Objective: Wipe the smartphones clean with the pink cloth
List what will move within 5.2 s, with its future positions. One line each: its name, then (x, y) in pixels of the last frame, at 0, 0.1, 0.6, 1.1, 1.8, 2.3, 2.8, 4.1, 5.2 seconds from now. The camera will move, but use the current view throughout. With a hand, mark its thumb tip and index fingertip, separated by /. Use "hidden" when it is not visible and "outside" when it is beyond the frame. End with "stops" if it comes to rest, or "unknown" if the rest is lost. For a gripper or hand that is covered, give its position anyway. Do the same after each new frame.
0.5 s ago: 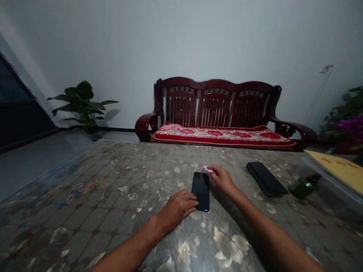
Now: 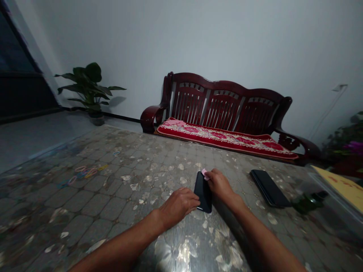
purple smartphone with black screen: (203, 192) (203, 192) (203, 193) (204, 192) (203, 191) (203, 191) (203, 189) (206, 186) (199, 177)
pink cloth: (205, 175) (204, 175) (201, 177) (197, 178) (200, 180) (201, 184) (201, 190) (225, 182) (225, 183)
left hand: (197, 208)/(200, 208) (197, 208)/(200, 208) (198, 207)/(200, 207) (198, 206)/(200, 207) (197, 206)/(198, 207) (197, 204)/(194, 208) (196, 204)/(195, 207) (209, 202)/(203, 186) (194, 184)/(193, 186)
right hand: (209, 179)/(204, 180) (209, 181)/(204, 181) (207, 180)/(202, 180) (204, 180)/(199, 181) (206, 184)/(200, 184) (207, 190)/(201, 191) (208, 197)/(202, 199) (227, 174)/(221, 174) (226, 177)/(221, 175)

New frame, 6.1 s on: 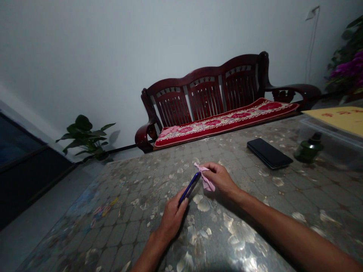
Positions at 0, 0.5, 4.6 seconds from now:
purple smartphone with black screen: (189, 190) (185, 198) hidden
pink cloth: (206, 178) hidden (193, 172)
left hand: (187, 199)/(190, 188) (190, 213)/(190, 190) unknown

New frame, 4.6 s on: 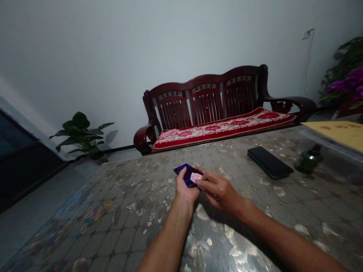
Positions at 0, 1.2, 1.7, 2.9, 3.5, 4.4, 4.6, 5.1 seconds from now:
purple smartphone with black screen: hidden (203, 181) (207, 188) (207, 195) (208, 196) (209, 197) stops
pink cloth: (196, 178) (216, 162) (216, 167) (207, 177) (207, 179) (207, 182) (208, 179) (204, 181)
right hand: (206, 186)/(195, 183) (216, 163)/(212, 162) (217, 168)/(212, 169) (213, 180)/(207, 179) (213, 184)/(208, 182) (215, 187)/(209, 188) (214, 184)/(208, 184) (212, 185)/(205, 185)

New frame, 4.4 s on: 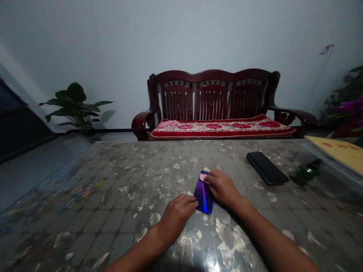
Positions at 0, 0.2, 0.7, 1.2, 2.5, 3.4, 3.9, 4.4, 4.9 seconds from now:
pink cloth: (204, 178) (205, 175) (200, 176) (200, 183) (198, 195) (202, 182) (206, 172) (203, 180) (201, 183)
left hand: (198, 209)/(202, 209) (198, 211)/(203, 212) (200, 212)/(204, 217) (199, 211)/(202, 215) (199, 209)/(199, 214) (199, 209)/(199, 213) (201, 208)/(200, 211) stops
right hand: (210, 184)/(205, 184) (211, 180)/(204, 180) (208, 181)/(200, 180) (209, 187)/(201, 188) (207, 196)/(201, 198) (209, 185)/(201, 185) (213, 179)/(206, 177) (211, 184)/(203, 185) (210, 187)/(203, 189)

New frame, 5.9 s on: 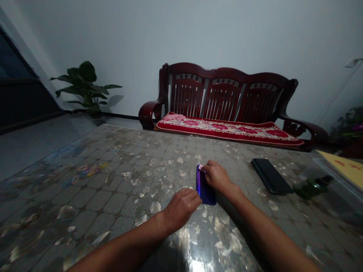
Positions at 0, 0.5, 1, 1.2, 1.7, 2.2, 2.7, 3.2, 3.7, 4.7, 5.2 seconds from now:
purple smartphone with black screen: (206, 186) (206, 186) (205, 186) (206, 186) (206, 184) (207, 185) (204, 186) (200, 180) (200, 178) (191, 179) (189, 179)
pink cloth: (201, 168) (201, 168) (199, 168) (201, 169) (203, 180) (221, 176) (222, 175) (222, 175) (221, 174) (200, 171) (199, 169)
left hand: (198, 202)/(198, 205) (199, 202)/(201, 205) (197, 203)/(199, 207) (197, 203)/(199, 206) (197, 203)/(201, 205) (198, 188)/(206, 190) (192, 173)/(213, 173) (185, 178)/(195, 167) (190, 185)/(188, 172) (186, 189)/(189, 180) (186, 188)/(190, 183)
right hand: (207, 174)/(202, 172) (206, 172)/(200, 171) (205, 173)/(199, 172) (207, 175)/(200, 175) (211, 184)/(202, 185) (220, 171)/(215, 167) (222, 170)/(217, 166) (222, 171)/(217, 166) (220, 170)/(215, 164) (205, 178)/(200, 177) (204, 176)/(198, 176)

